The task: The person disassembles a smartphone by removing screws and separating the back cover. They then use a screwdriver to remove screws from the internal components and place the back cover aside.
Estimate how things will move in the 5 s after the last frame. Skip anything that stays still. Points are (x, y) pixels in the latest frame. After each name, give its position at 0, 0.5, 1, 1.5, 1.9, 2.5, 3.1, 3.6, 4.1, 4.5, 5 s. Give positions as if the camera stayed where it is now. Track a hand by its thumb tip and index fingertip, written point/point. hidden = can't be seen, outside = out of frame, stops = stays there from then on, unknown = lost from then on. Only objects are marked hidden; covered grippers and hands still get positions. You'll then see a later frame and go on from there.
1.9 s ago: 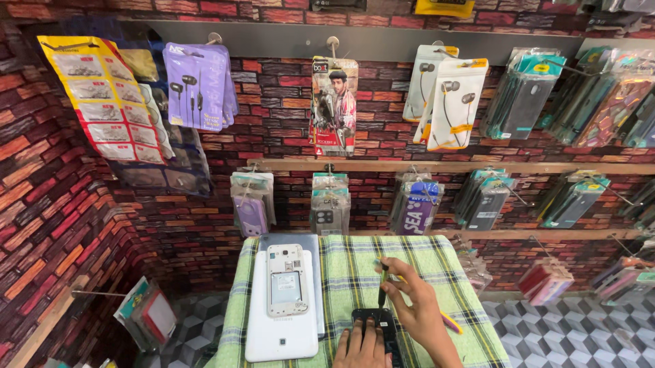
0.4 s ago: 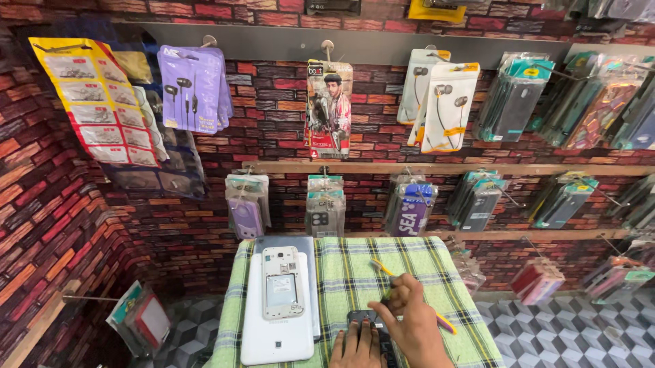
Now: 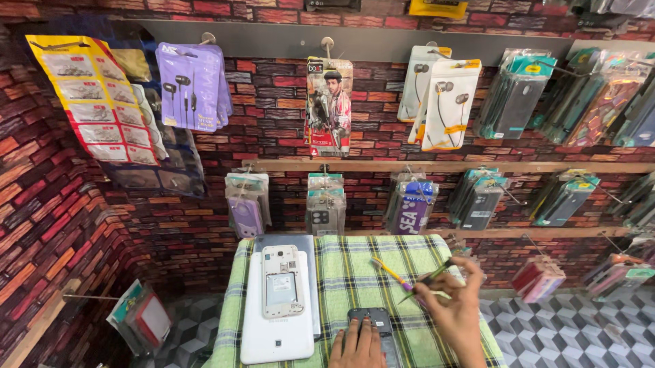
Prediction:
black opened smartphone: (374, 342) (374, 343) (374, 342) (378, 346) (377, 344) (375, 326) (379, 360) stops
black and green screwdriver: (427, 280) (439, 282) (441, 278) (395, 292) (392, 291) (392, 265) (394, 299) (394, 297) (394, 299) (392, 300) (412, 297)
left hand: (378, 345)/(371, 328) (374, 345)/(370, 336) (374, 349)/(370, 336) (372, 343)/(367, 324) (373, 342)/(368, 328) (368, 307)/(362, 307) (377, 342)/(369, 342) (375, 339)/(367, 339) (375, 340)/(366, 340) (375, 340)/(366, 337) (366, 340)/(367, 331)
right hand: (420, 288)/(453, 261) (432, 291)/(459, 258) (432, 287)/(464, 253) (391, 302)/(408, 260) (389, 301)/(405, 261) (388, 274)/(406, 238) (390, 311)/(409, 269) (391, 307)/(410, 266) (389, 309)/(410, 268) (389, 310)/(411, 269) (404, 308)/(427, 271)

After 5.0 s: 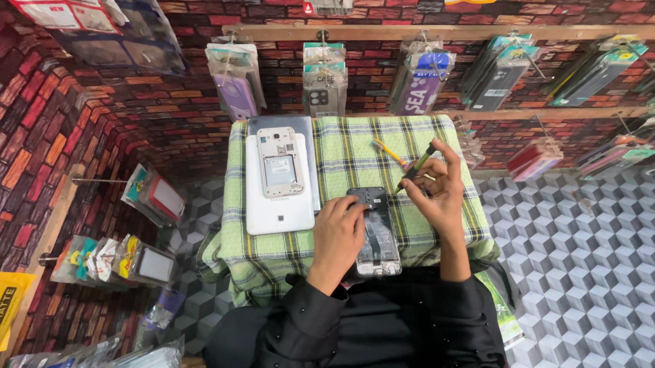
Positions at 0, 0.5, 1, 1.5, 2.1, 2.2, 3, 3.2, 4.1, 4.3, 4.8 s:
black and green screwdriver: (414, 170) (411, 172) (405, 178) (404, 180) (405, 176) (406, 180) (408, 177) (417, 174) (407, 171) (403, 172) (398, 173)
right hand: (405, 181)/(436, 140) (402, 188)/(426, 146) (398, 189)/(417, 160) (395, 191)/(416, 166) (395, 192)/(419, 167) (396, 194)/(419, 169) (392, 188)/(426, 162) (402, 181)/(439, 158) (398, 176)/(432, 158) (393, 178)/(427, 160) (388, 178)/(421, 161)

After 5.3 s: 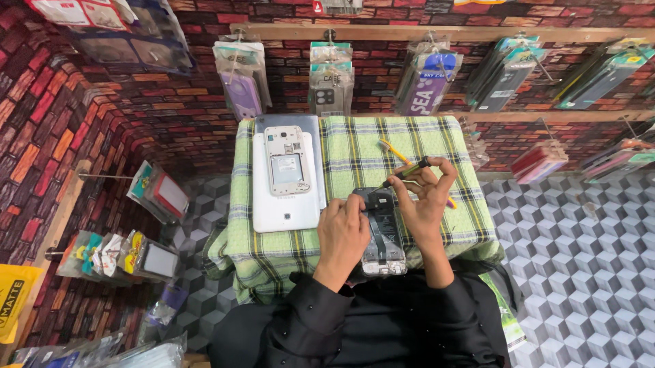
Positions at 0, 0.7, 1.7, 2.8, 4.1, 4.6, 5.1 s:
black and green screwdriver: (404, 174) (398, 170) (400, 169) (385, 171) (383, 171) (395, 168) (400, 166)
right hand: (394, 179)/(426, 161) (387, 175)/(416, 155) (393, 171)/(425, 149) (381, 181)/(400, 158) (373, 178)/(393, 151) (382, 172)/(415, 149) (391, 170)/(422, 148)

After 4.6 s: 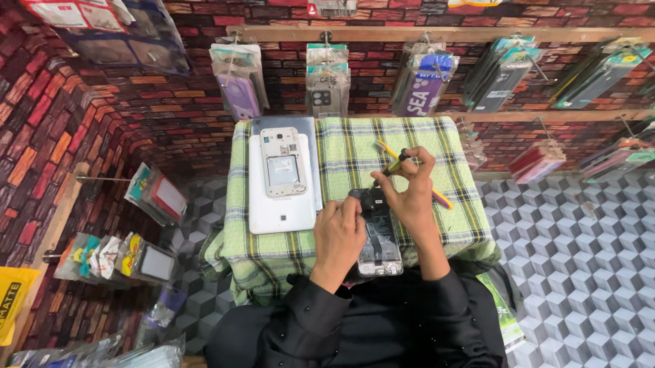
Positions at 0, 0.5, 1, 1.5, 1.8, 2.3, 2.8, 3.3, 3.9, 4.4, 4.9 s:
black opened smartphone: (376, 231) (375, 231) (375, 231) (376, 232) (375, 232) (375, 231) (372, 229) (369, 211) (320, 188) (277, 175) (273, 171)
white opened smartphone: (283, 162) (283, 162) (283, 162) (283, 162) (283, 162) (283, 162) (287, 173) (291, 180) (229, 185) (220, 177) (219, 178)
black and green screwdriver: (390, 169) (395, 167) (387, 171) (388, 170) (408, 171) (379, 178) (374, 225) (358, 263) (311, 235) (266, 203) (263, 216)
left hand: (356, 215)/(357, 209) (356, 215)/(357, 206) (359, 216)/(360, 203) (361, 217)/(361, 194) (360, 219)/(361, 196) (331, 205)/(323, 188) (313, 198)/(294, 198) (304, 202)/(283, 201) (223, 202)/(211, 214) stops
right hand: (377, 173)/(410, 150) (386, 171)/(416, 149) (377, 178)/(402, 159) (379, 177)/(405, 154) (399, 173)/(435, 157) (380, 183)/(374, 164) (366, 265)/(383, 228) (374, 252)/(368, 230) (326, 223)/(313, 210) (269, 227)/(259, 193) (268, 226)/(252, 196)

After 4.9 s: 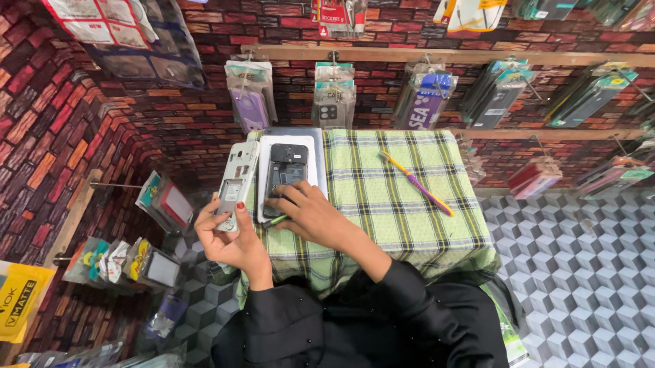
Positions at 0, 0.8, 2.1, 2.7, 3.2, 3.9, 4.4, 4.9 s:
white opened smartphone: (236, 184) (366, 213) (367, 204) stops
black and green screwdriver: (275, 221) (400, 203) (403, 207) (402, 210) (403, 212) (397, 209) (395, 212) (402, 212)
left hand: (240, 205)/(227, 217) (390, 249)/(368, 223) (383, 238)/(375, 227) stops
right hand: (280, 231)/(267, 202) (401, 213)/(396, 193) (396, 215)/(419, 188) (400, 216)/(418, 192) (397, 213)/(421, 194) (386, 218)/(410, 192) (400, 223)/(408, 198) (406, 219)/(422, 197)

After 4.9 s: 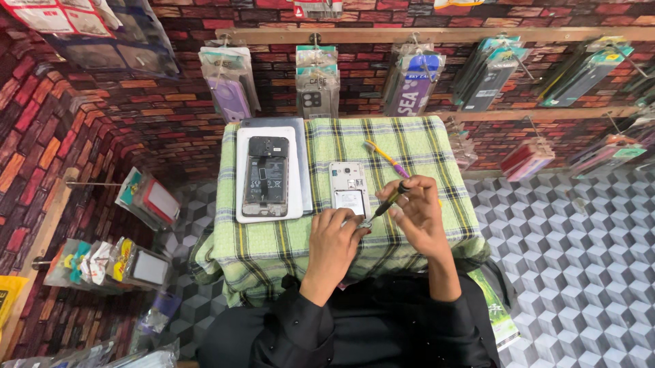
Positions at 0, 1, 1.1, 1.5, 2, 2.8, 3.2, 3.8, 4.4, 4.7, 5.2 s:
right hand: (391, 210)/(406, 187) (383, 211)/(407, 180) (385, 208)/(406, 179) (391, 214)/(406, 187) (389, 211)/(410, 183) (397, 208)/(413, 181) (397, 208)/(414, 180) (395, 208)/(415, 185) (390, 213)/(413, 186) (393, 209)/(414, 182) (401, 204)/(421, 178)

